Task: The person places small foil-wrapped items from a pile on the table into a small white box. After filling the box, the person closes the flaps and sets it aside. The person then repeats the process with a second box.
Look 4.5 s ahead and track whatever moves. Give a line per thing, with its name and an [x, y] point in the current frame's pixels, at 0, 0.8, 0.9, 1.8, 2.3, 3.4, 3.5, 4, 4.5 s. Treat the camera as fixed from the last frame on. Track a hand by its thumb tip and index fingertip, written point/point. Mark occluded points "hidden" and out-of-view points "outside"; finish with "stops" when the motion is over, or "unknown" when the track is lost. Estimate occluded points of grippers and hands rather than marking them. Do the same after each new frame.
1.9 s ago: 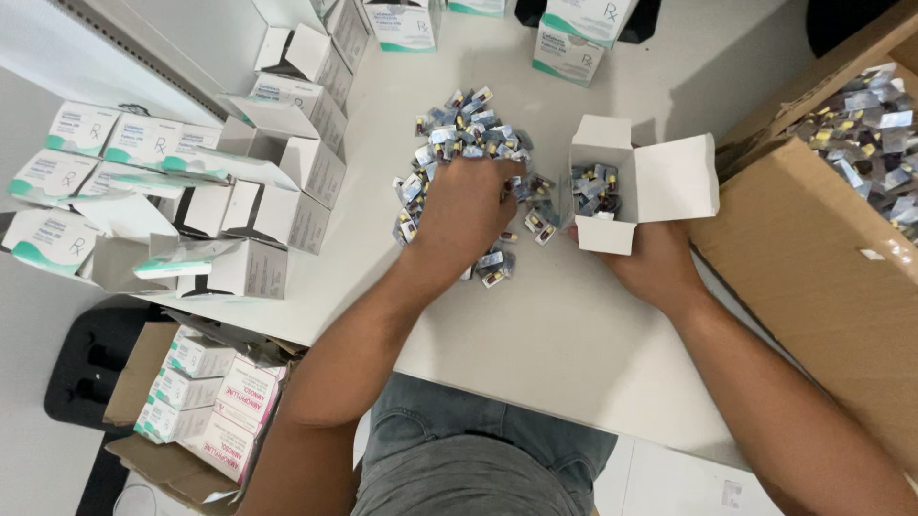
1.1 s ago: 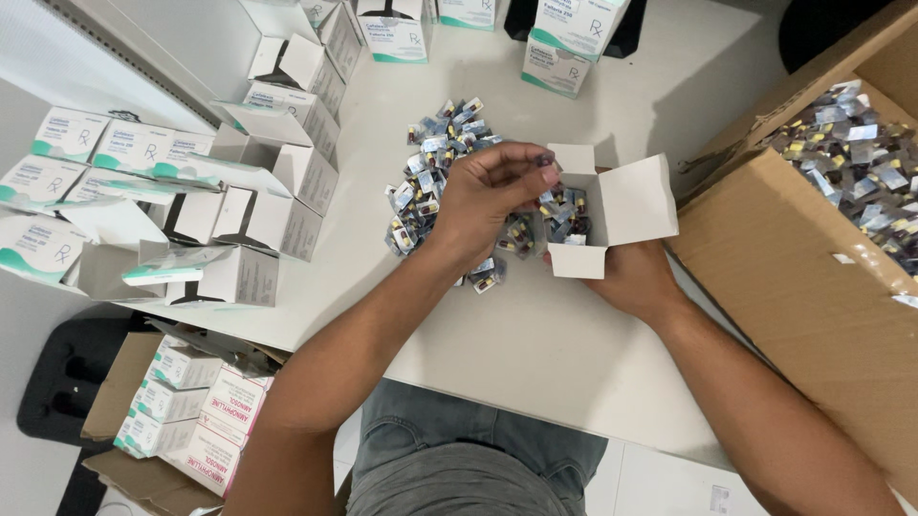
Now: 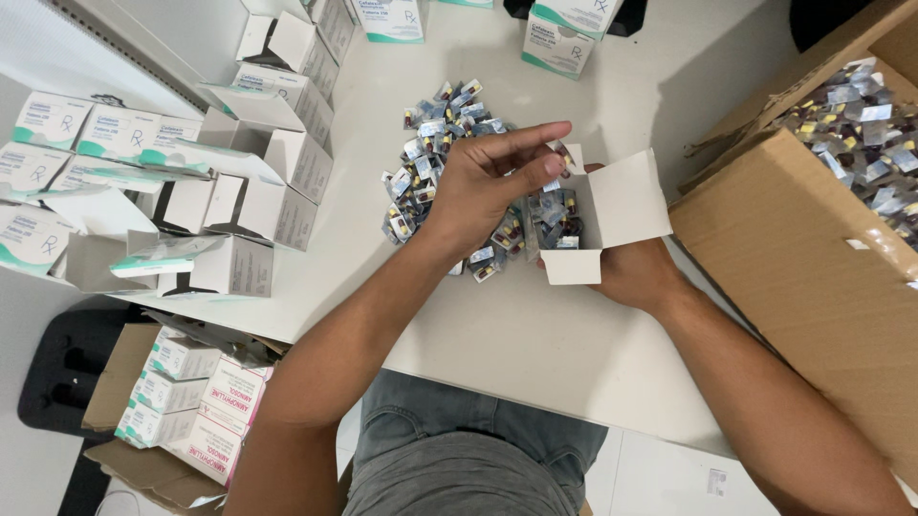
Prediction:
small white open box: [575, 216] [576, 219] [576, 218] [577, 219] [576, 218] [620, 177] [629, 170] [619, 180] [603, 189]
handful of foil-wrapped capsules: [545, 158] [528, 164] [530, 164] [525, 172] [533, 193] hidden hidden hidden hidden
handful of foil-wrapped capsules: hidden hidden hidden hidden hidden hidden hidden [493, 181] [518, 169]
left hand: [558, 167]/[566, 127] [560, 167]/[554, 157] [561, 170]/[555, 158] [565, 179]/[560, 161] [580, 196]/[565, 179] [556, 167]/[551, 137] [532, 178]/[530, 126] [508, 221]/[516, 188] [536, 180]/[534, 156]
right hand: [542, 267]/[574, 178] [541, 267]/[566, 183] [543, 268]/[571, 184] [541, 266]/[574, 179] [546, 270]/[581, 177] [572, 221]/[606, 168] [581, 211]/[604, 174] [570, 216]/[622, 142] [558, 234]/[602, 154]

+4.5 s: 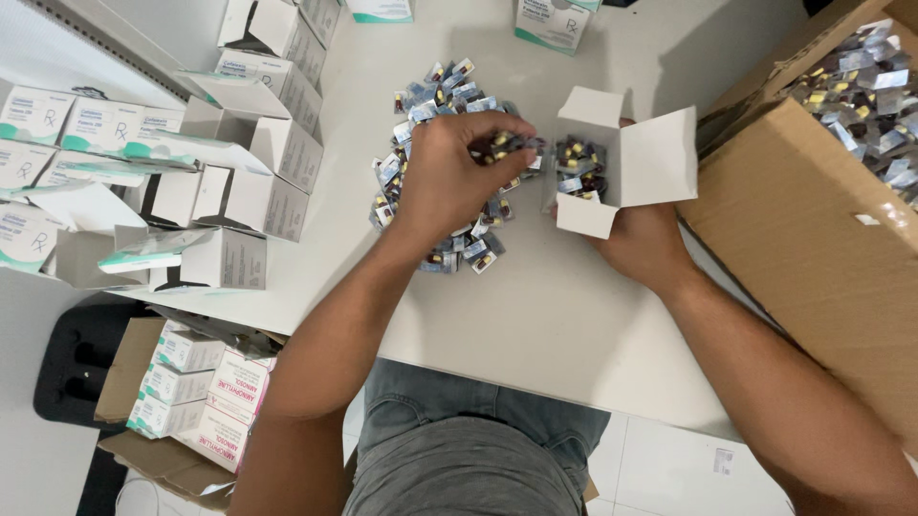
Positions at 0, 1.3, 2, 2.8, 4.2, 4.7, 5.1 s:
small white open box: [598, 163] [571, 196] [570, 192] [571, 193] [575, 201] stops
handful of foil-wrapped capsules: [508, 146] [530, 150] [532, 151] [513, 140] [546, 155] [558, 170] [549, 162]
left hand: [527, 157]/[525, 132] [556, 161]/[556, 140] [565, 170]/[564, 140] [538, 127]/[534, 126] [603, 153]/[572, 134] [611, 179]/[594, 144] [595, 155]/[595, 128]
right hand: [553, 213]/[596, 127] [538, 250]/[567, 151] [539, 244]/[568, 151] [538, 244]/[561, 160] [550, 241]/[570, 163] stops

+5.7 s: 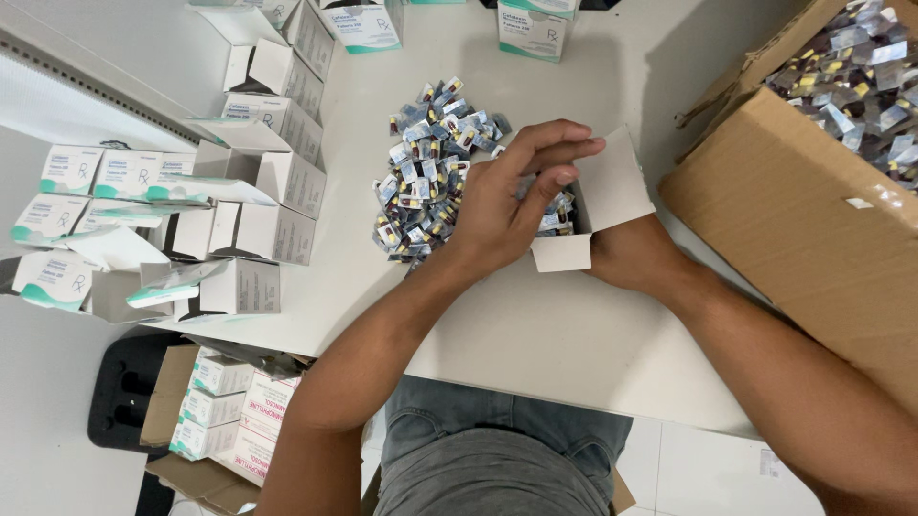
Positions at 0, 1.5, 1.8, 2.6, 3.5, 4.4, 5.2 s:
small white open box: [567, 206] [584, 169] [579, 173] [562, 198] [563, 200] stops
handful of foil-wrapped capsules: hidden [471, 162] [467, 165] [522, 167] [533, 172] [550, 179] [542, 190]
left hand: [570, 167]/[576, 129] [501, 201]/[498, 171] [488, 189]/[486, 174] [535, 161]/[544, 147] [550, 179]/[549, 160] [571, 197]/[568, 150] [558, 190]/[585, 159]
right hand: [553, 250]/[565, 187] [545, 219]/[589, 126] [539, 225]/[583, 129] [539, 242]/[561, 150] [534, 247]/[552, 160] [545, 240]/[559, 156] [543, 234]/[557, 178]

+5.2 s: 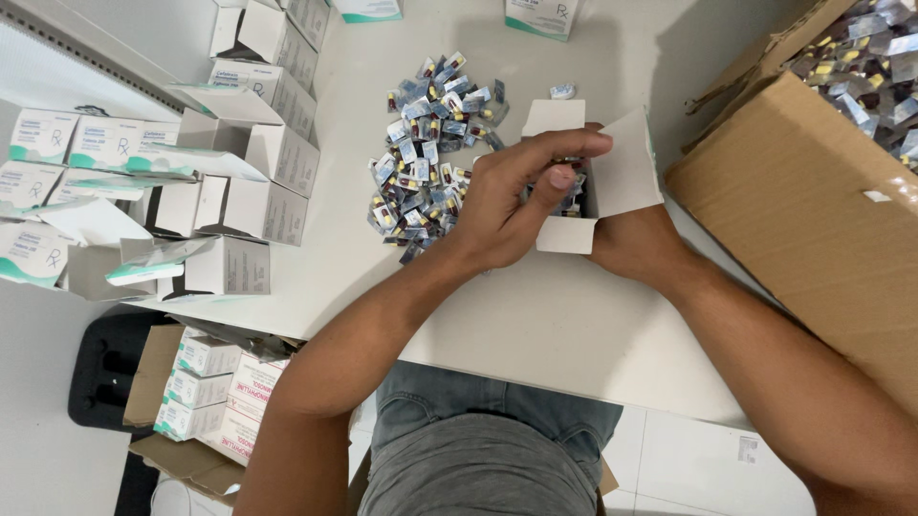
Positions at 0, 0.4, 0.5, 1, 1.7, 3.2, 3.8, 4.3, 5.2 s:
small white open box: [577, 186] [577, 180] [577, 178] [595, 158] [627, 127] [571, 169] [570, 180] stops
handful of foil-wrapped capsules: hidden hidden hidden hidden [489, 99] [493, 126] [513, 141] [525, 107] [523, 128]
left hand: [570, 171]/[598, 140] [541, 180]/[589, 129] [527, 170]/[574, 115] [526, 126]/[542, 87] [508, 136]/[511, 119] [520, 126]/[519, 117] [545, 144]/[541, 131] [559, 109]/[553, 94] [556, 141]/[549, 118]
right hand: [548, 219]/[564, 161] [551, 217]/[570, 157] [551, 218]/[575, 157] [551, 211]/[590, 132] [571, 174]/[628, 95] [536, 226]/[557, 136] [546, 227]/[567, 138] [548, 234]/[576, 132] [540, 227]/[561, 135]

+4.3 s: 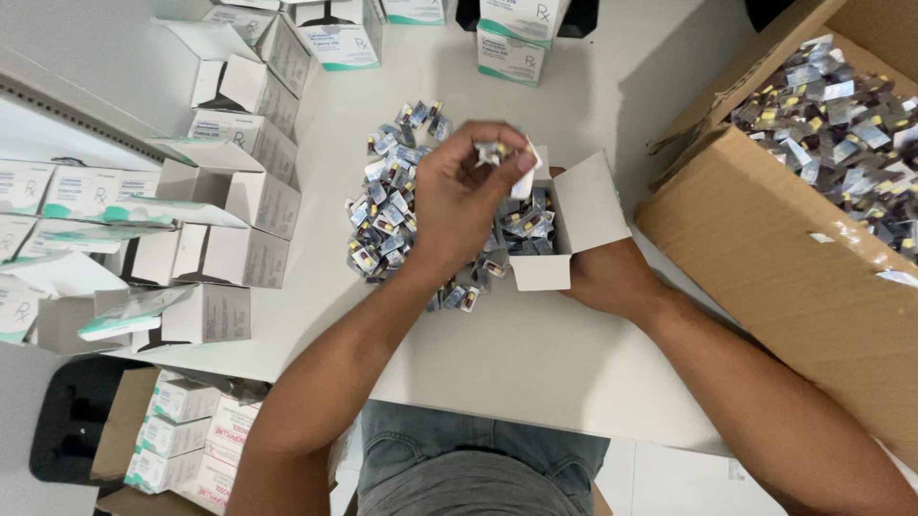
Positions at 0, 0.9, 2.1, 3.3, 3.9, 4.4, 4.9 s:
handful of foil-wrapped capsules: [499, 153] [498, 172] [515, 180] [492, 170] [508, 176] [510, 176] [501, 165]
left hand: [531, 154]/[524, 141] [530, 183]/[522, 162] [548, 208]/[541, 149] [527, 168]/[516, 150] [550, 164]/[527, 161] [551, 166]/[534, 160] [540, 156]/[519, 152]
right hand: [528, 269]/[549, 172] [520, 263]/[535, 176] [522, 265]/[534, 187] [532, 258]/[547, 172] [534, 255]/[544, 173] [534, 254]/[548, 164] [530, 258]/[545, 161]

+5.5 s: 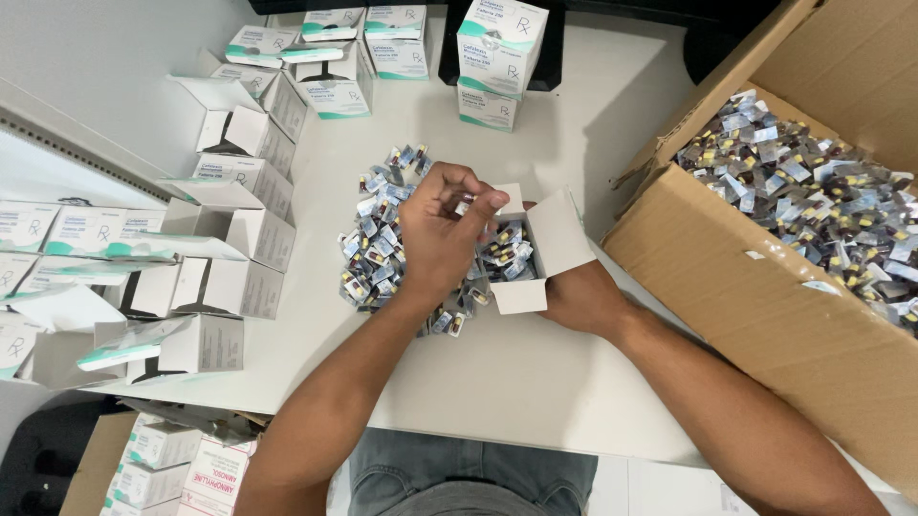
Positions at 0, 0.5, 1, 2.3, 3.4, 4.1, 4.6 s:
small white open box: [519, 251] [521, 251] [521, 251] [544, 217] [521, 249] stops
handful of foil-wrapped capsules: hidden hidden hidden [446, 223] [482, 221] [494, 228] [499, 231]
left hand: [502, 195]/[481, 191] [519, 219]/[505, 213] [521, 216]/[496, 220] [466, 268]/[462, 213] [509, 231]/[499, 213] [513, 239]/[502, 219] [517, 241]/[516, 216]
right hand: [508, 293]/[520, 206] [505, 296]/[511, 221] [504, 291]/[510, 218] [505, 261]/[533, 202] [496, 295]/[507, 220] [502, 296]/[514, 217] [504, 295]/[511, 222]

